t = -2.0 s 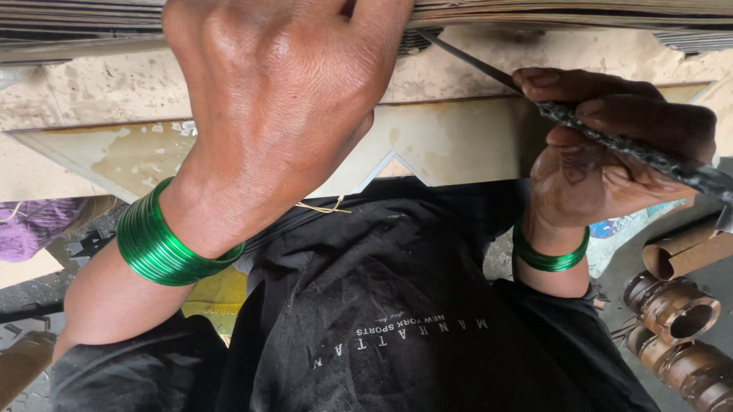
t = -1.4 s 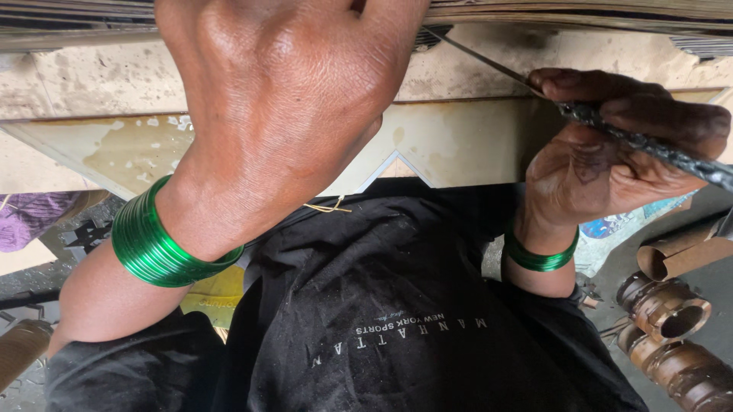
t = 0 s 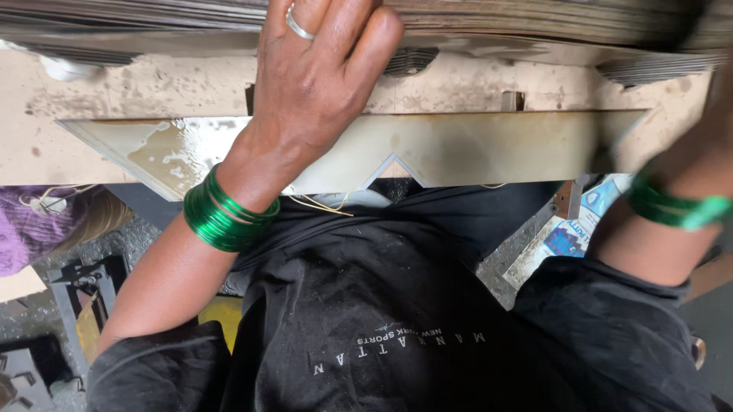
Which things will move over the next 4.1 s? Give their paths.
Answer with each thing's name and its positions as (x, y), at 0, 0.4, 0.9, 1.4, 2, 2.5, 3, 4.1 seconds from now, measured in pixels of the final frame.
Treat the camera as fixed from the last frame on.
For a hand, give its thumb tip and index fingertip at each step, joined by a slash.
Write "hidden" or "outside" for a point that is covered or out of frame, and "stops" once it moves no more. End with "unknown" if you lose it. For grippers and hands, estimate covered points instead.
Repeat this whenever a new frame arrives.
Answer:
left hand: (363, 48)/(381, 25) (197, 55)/(182, 33) (156, 90)/(147, 63) (157, 109)/(155, 90) (140, 97)/(145, 80) (164, 97)/(150, 68) unknown
right hand: outside/(718, 20) (709, 59)/outside (698, 74)/(702, 77) (694, 81)/(695, 94) (660, 80)/(652, 93) (617, 96)/(627, 80) (583, 107)/(621, 70) (411, 173)/(427, 109)

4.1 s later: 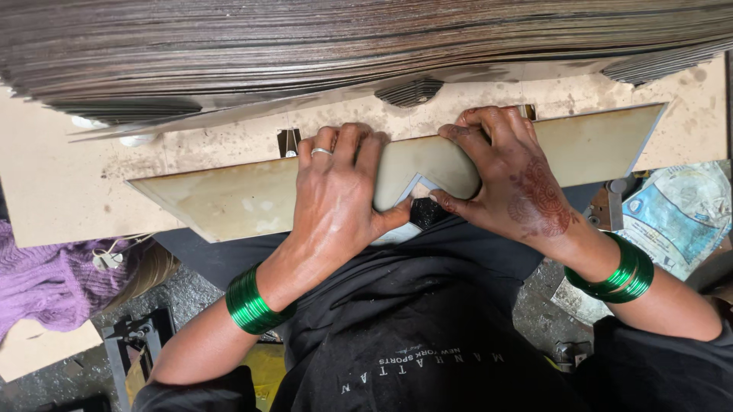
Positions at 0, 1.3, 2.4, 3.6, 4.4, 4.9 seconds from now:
knife with black wrapped handle: outside outside outside outside (570, 84) (544, 138)
yellow-stained notched metal sheet: (412, 158) (320, 145) (289, 97) hidden hidden (471, 86)
left hand: (403, 205)/(380, 138) (71, 154)/(38, 140) outside (400, 78)/(384, 73) (397, 86)/(382, 83) (389, 89)/(389, 96)
right hand: (436, 197)/(443, 133) (491, 154)/(497, 143) (483, 99)/(506, 80) unknown

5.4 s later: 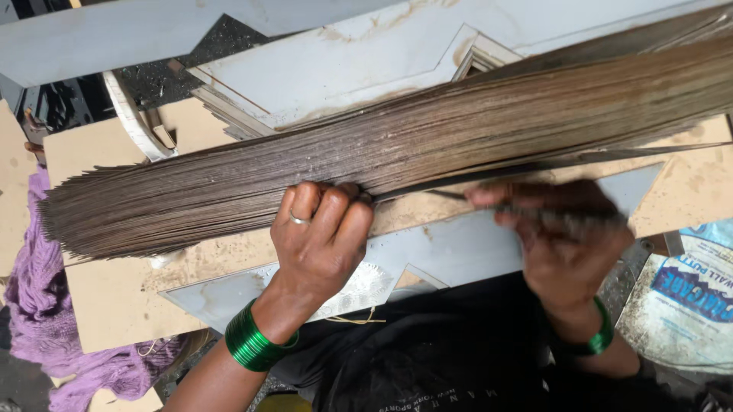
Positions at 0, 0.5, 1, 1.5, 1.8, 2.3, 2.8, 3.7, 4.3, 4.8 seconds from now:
knife with black wrapped handle: (527, 212) (474, 283) (522, 242) (491, 294) (481, 287) (510, 241) (489, 202) (441, 112) stops
yellow-stained notched metal sheet: (418, 187) (412, 193) (408, 198) (409, 205) (403, 194) (403, 190) hidden hidden hidden hidden
left hand: (363, 200)/(359, 211) (357, 201)/(355, 216) (364, 214)/(354, 223) (363, 209)/(353, 231) (357, 207)/(357, 227) (364, 203)/(364, 214) (361, 194)/(360, 188) (256, 230)/(312, 217) (257, 192)/(318, 206) (398, 306)/(364, 231)
right hand: (510, 206)/(512, 202) (449, 278)/(464, 276) (500, 240)/(489, 222) (457, 284)/(469, 277) (468, 288)/(471, 274) (477, 212)/(475, 208) unknown

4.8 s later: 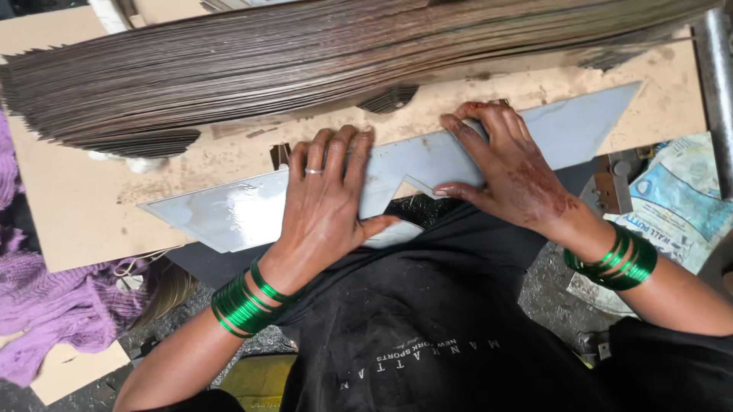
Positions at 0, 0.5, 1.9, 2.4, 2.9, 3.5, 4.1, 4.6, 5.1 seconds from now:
knife with black wrapped handle: outside outside outside outside outside outside (525, 86) (492, 109) hidden
grey notched metal sheet: (403, 160) (406, 166) (446, 91) (418, 68) (393, 103) (400, 82) (402, 83) (392, 80) (401, 74)
left hand: (393, 222)/(363, 140) (380, 215)/(355, 145) (403, 113)/(385, 118) (387, 80)/(393, 74) (370, 94)/(367, 88) (363, 84)/(368, 78) (353, 78)/(375, 49) (348, 74)/(371, 45) (354, 94)/(354, 88)
right hand: (440, 196)/(445, 124) (427, 194)/(448, 135) outside unknown

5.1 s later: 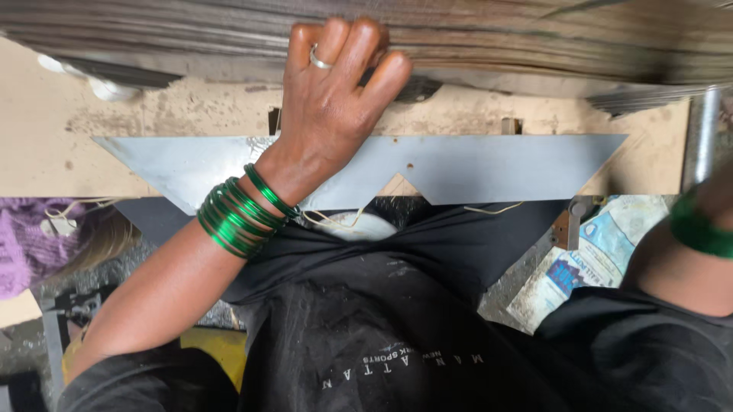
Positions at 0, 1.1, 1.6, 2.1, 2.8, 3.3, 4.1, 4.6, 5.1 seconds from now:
grey notched metal sheet: (429, 76) hidden hidden (417, 89) (415, 90) (410, 102) (414, 103) (407, 100) (399, 103)
left hand: (375, 83)/(380, 76) (304, 146)/(336, 99) (326, 152)/(344, 78) (260, 135)/(265, 100) (213, 126)/(208, 122) (209, 154)/(210, 159) (220, 147)/(224, 152) (213, 139)/(207, 130) (213, 105)/(214, 105)
right hand: outside/(673, 5) (539, 168)/(520, 132) (526, 115)/(513, 95) (562, 128)/(573, 106) (568, 136)/(583, 105) (580, 122)/(586, 122) (582, 114)/(597, 123) (607, 129)/(601, 127) (609, 118)/(599, 115)

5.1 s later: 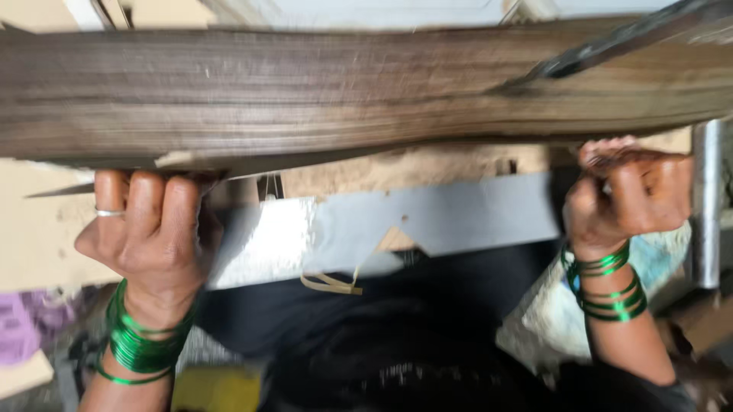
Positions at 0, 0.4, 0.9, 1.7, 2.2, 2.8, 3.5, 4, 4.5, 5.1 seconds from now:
grey notched metal sheet: (384, 147) (395, 129) hidden hidden hidden hidden hidden hidden hidden hidden
grey notched metal sheet with rust spot: (395, 211) (395, 211) (386, 202) (340, 204) (281, 136) (304, 126) (361, 123) (347, 121) (316, 125) (308, 147)
left hand: (191, 168)/(191, 171) (212, 154)/(199, 136) (362, 260)/(344, 176) (155, 231)/(151, 221) outside outside (66, 144)/(30, 141) (70, 151)/(23, 151) (49, 155)/(4, 155) (37, 152)/outside
right hand: (607, 139)/(595, 137) (585, 125)/(591, 131) (422, 235)/(435, 175) (476, 204)/(480, 199) (465, 170)/(461, 162) (468, 149)/(470, 146) (459, 187)/(470, 183) (443, 196)/(453, 187) (423, 162)/(430, 138) (453, 149)/(469, 142)

